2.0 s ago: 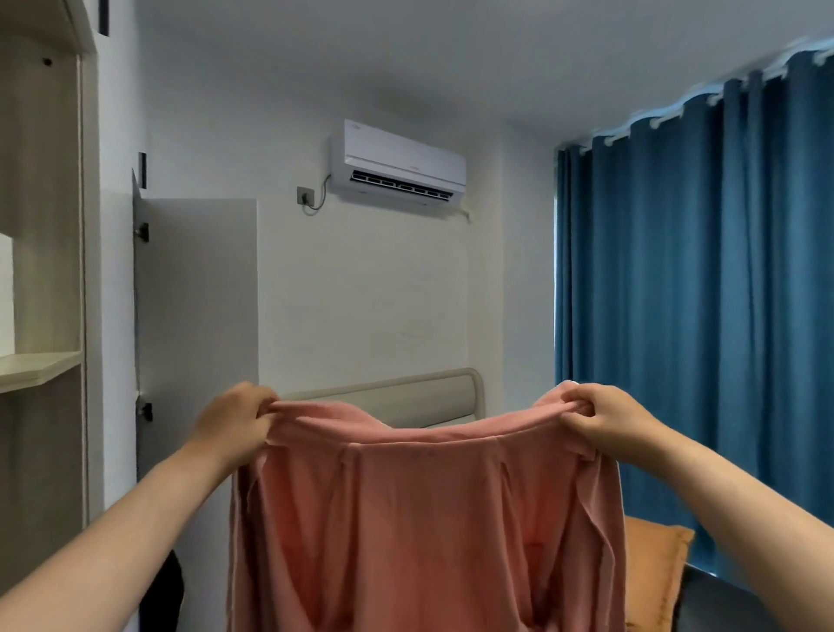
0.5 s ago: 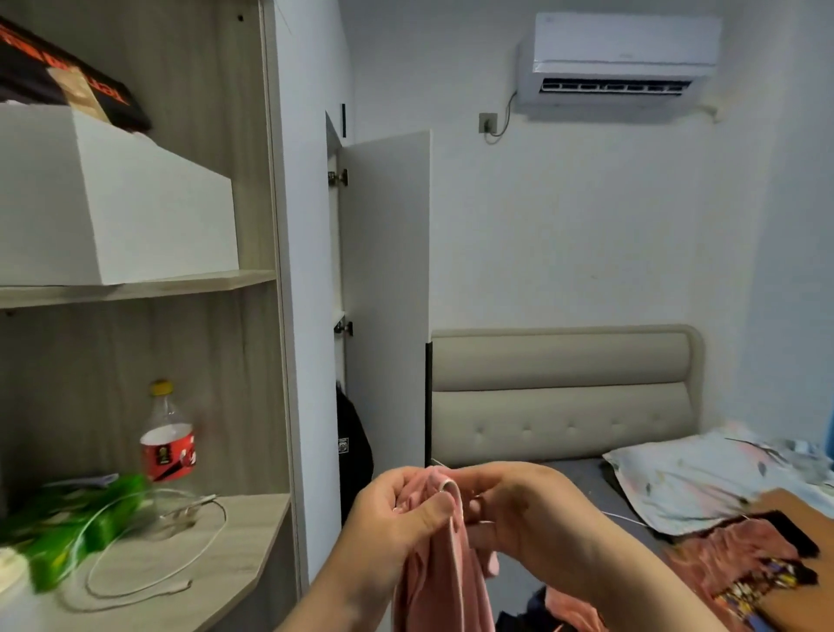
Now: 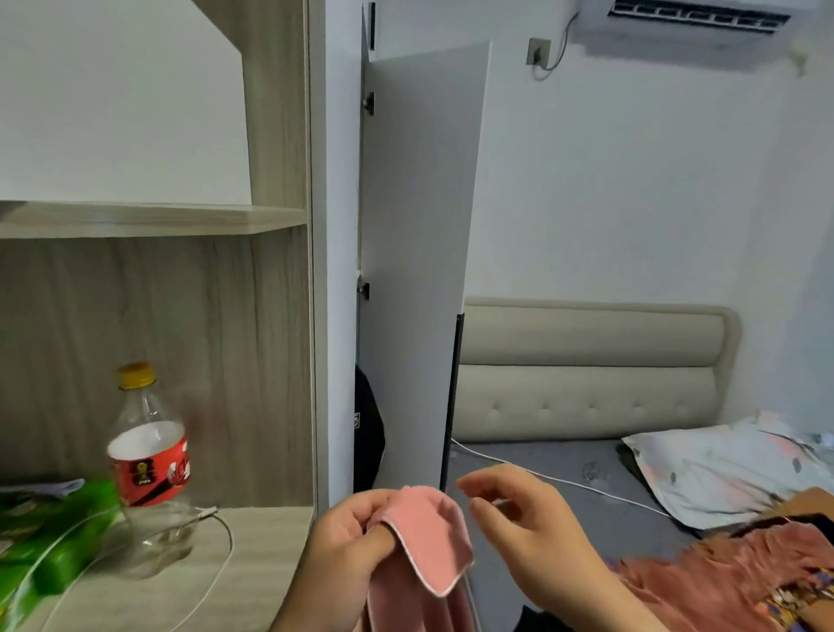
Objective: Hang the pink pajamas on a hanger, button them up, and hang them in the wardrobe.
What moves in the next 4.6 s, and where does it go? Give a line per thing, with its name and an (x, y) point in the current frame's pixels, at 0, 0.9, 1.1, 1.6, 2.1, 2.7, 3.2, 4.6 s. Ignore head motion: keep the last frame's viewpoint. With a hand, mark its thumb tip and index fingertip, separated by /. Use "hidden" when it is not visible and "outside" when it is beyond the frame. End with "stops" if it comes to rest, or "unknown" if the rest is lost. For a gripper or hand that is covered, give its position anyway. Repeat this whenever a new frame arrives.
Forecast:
pink pajama shirt: (420, 567) (421, 432) (425, 408) (415, 385) (403, 371) (375, 359) hidden hidden
left hand: (413, 529)/(419, 498) (414, 403)/(414, 395) (418, 390)/(413, 382) (410, 372)/(404, 364) (396, 366)/(397, 358) (368, 360)/(372, 353) unknown
right hand: (473, 507)/(453, 501) (439, 392)/(429, 383) (444, 387)/(433, 378) (425, 373)/(414, 362) (392, 348)/(384, 342) (333, 335)/(325, 333) unknown

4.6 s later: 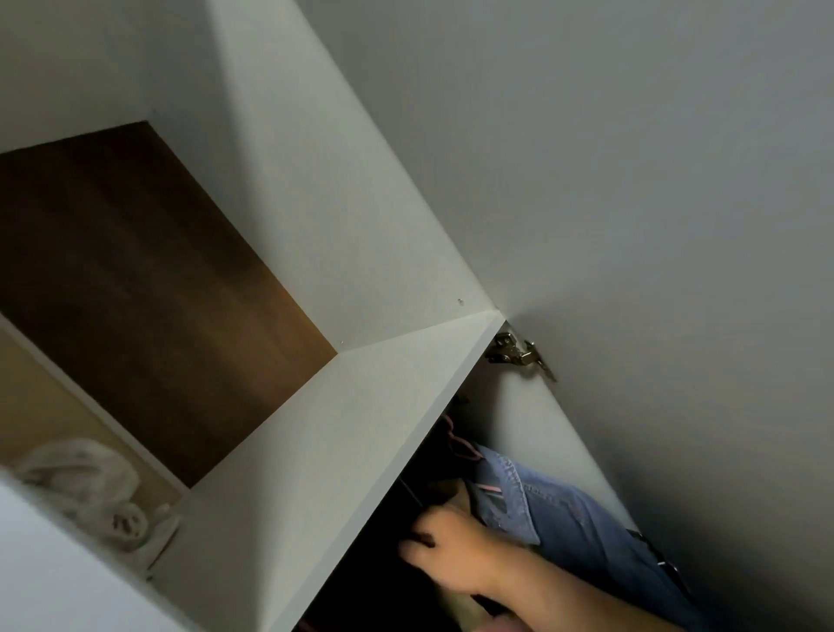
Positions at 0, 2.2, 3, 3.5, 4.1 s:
pink plastic hanger: hidden (476, 613) outside hidden hidden

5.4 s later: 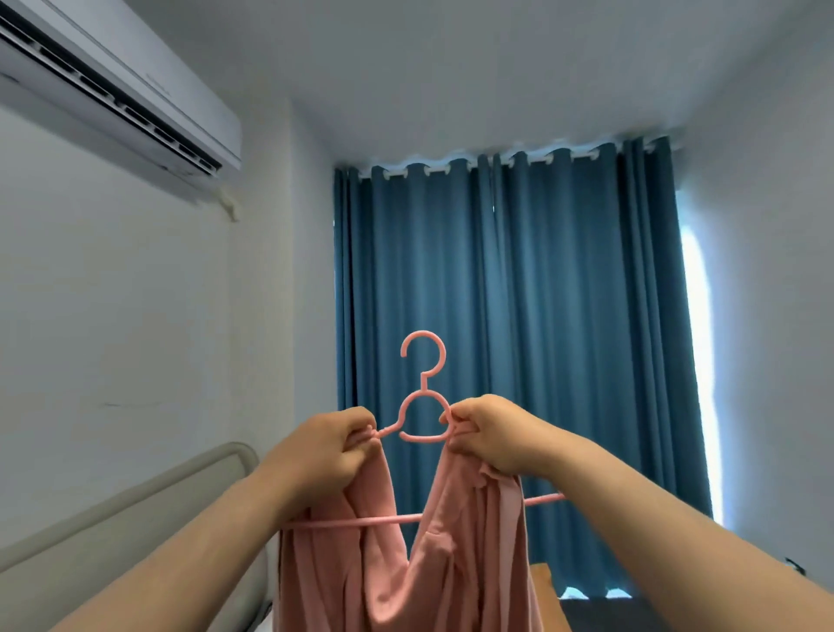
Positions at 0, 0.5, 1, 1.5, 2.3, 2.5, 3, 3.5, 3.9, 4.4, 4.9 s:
pink pajama shirt: (410, 573) (397, 542) (447, 539) (463, 515) (394, 505) (407, 487) (408, 510) outside outside outside outside
pink plastic hanger: (420, 437) (353, 395) (386, 447) (426, 420) (427, 428) (448, 390) (400, 416) (327, 524) outside outside (235, 555)
left hand: (373, 440)/(365, 444) (302, 400)/(300, 408) (336, 434)/(322, 440) (380, 419)/(369, 427) (286, 320)/(270, 348) (302, 394)/(299, 399) (338, 428)/(330, 439) (244, 542)/(234, 558) outside outside (156, 586)/(154, 592)
right hand: (450, 438)/(444, 434) (521, 387)/(528, 402) (517, 350)/(522, 367) (460, 392)/(456, 404) (445, 411)/(446, 416) (463, 382)/(473, 396) (422, 403)/(419, 408) (411, 542)/(396, 527) outside (343, 622)/(327, 623) (330, 531)/(320, 532)

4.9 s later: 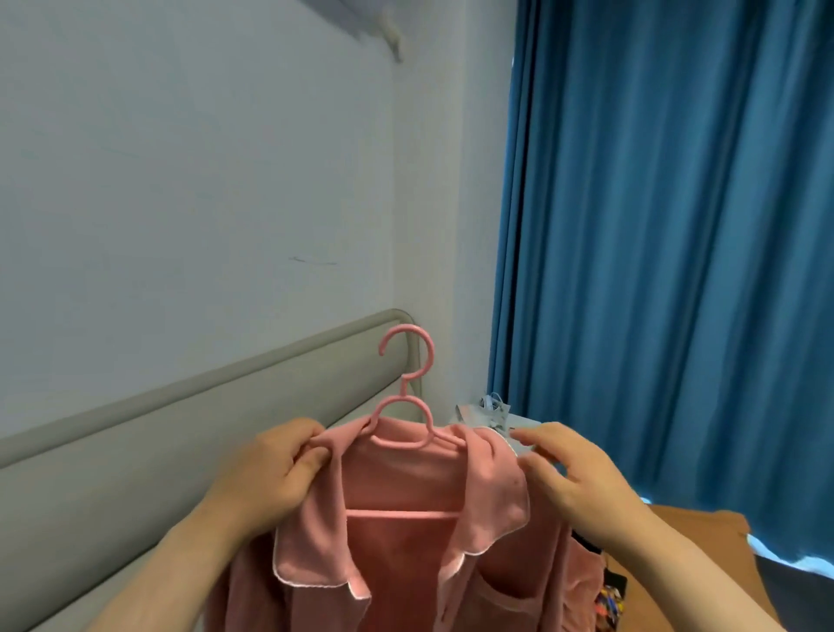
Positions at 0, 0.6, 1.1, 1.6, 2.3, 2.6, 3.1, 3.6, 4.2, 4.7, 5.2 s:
pink pajama shirt: (410, 560) (430, 536) (433, 541) outside outside outside outside outside outside outside outside
pink plastic hanger: (401, 446) (429, 427) (419, 417) (437, 489) outside outside outside (343, 625) (344, 625) (344, 631) (344, 631)
left hand: (324, 452)/(321, 461) (345, 437)/(344, 432) (339, 422)/(329, 435) (347, 494)/(332, 513) outside outside outside outside outside outside outside
right hand: (516, 451)/(502, 447) (484, 400)/(485, 408) (525, 456)/(515, 450) (490, 481)/(534, 503) outside outside outside (380, 622)/(385, 619) (380, 622)/(387, 622) outside outside

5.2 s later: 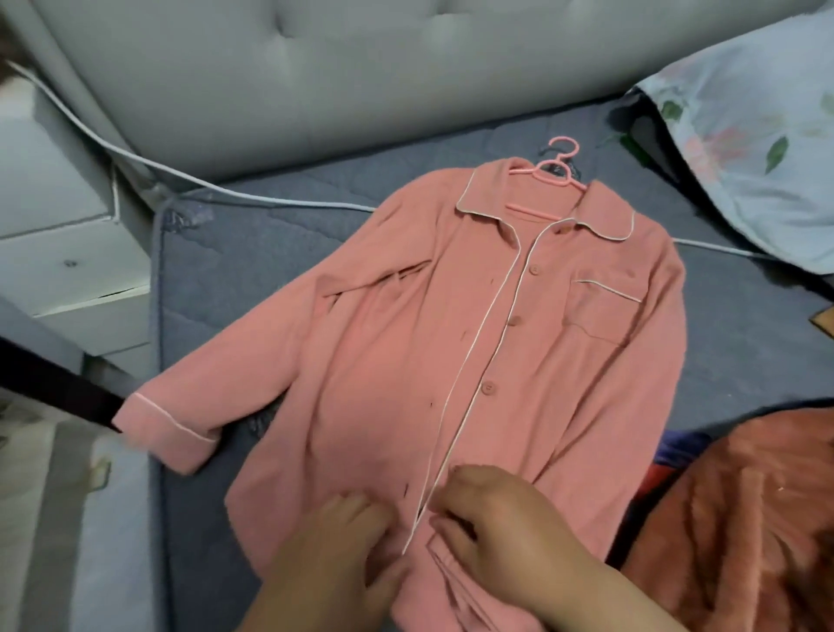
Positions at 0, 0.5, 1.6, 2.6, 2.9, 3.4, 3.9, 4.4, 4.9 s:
pink pajama shirt: (463, 384) (467, 398) (482, 393) (478, 394) (480, 374) (477, 368) stops
left hand: (408, 581)/(391, 557) (406, 522)/(408, 487) (438, 464)/(457, 480) (446, 478)/(452, 492) (471, 395)/(462, 392) (425, 403)/(426, 388) (483, 384)/(474, 402) (471, 387)/(497, 391) (486, 387)/(493, 391)
right hand: (437, 519)/(435, 514) (438, 500)/(434, 489) (452, 473)/(454, 483) (455, 462)/(481, 471) (477, 393)/(487, 387) (484, 390)/(497, 390) (490, 387)/(491, 394) (485, 386)/(488, 392) (486, 381)/(505, 383)

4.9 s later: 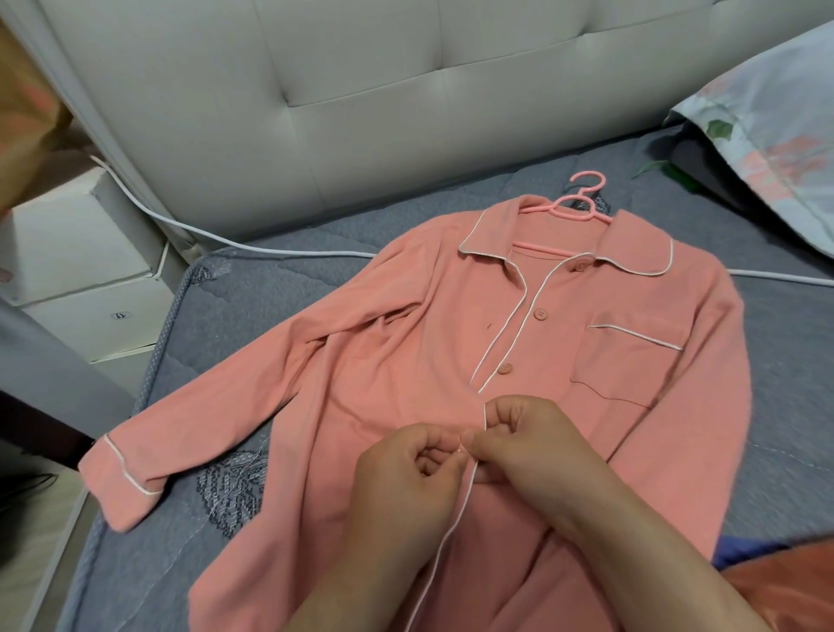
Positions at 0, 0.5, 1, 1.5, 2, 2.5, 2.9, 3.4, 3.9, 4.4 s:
pink pajama shirt: (463, 424) (468, 419) (484, 378) (495, 379) (496, 376) stops
left hand: (463, 451)/(464, 456) (448, 452)/(445, 457) (494, 443)/(460, 445) (494, 385)/(483, 373) (473, 343)/(456, 350) (497, 364)/(488, 368) (493, 365)/(495, 363) (496, 371)/(494, 360) (488, 372)/(484, 360) (510, 373)/(495, 362)
right hand: (466, 443)/(485, 448) (465, 442)/(502, 442) (501, 371)/(497, 367) (500, 374)/(516, 373) (508, 369)/(514, 373) (508, 366)/(508, 368) (499, 368)/(504, 367) (497, 351)/(502, 366) (502, 365)/(512, 366) (532, 323)/(526, 323)

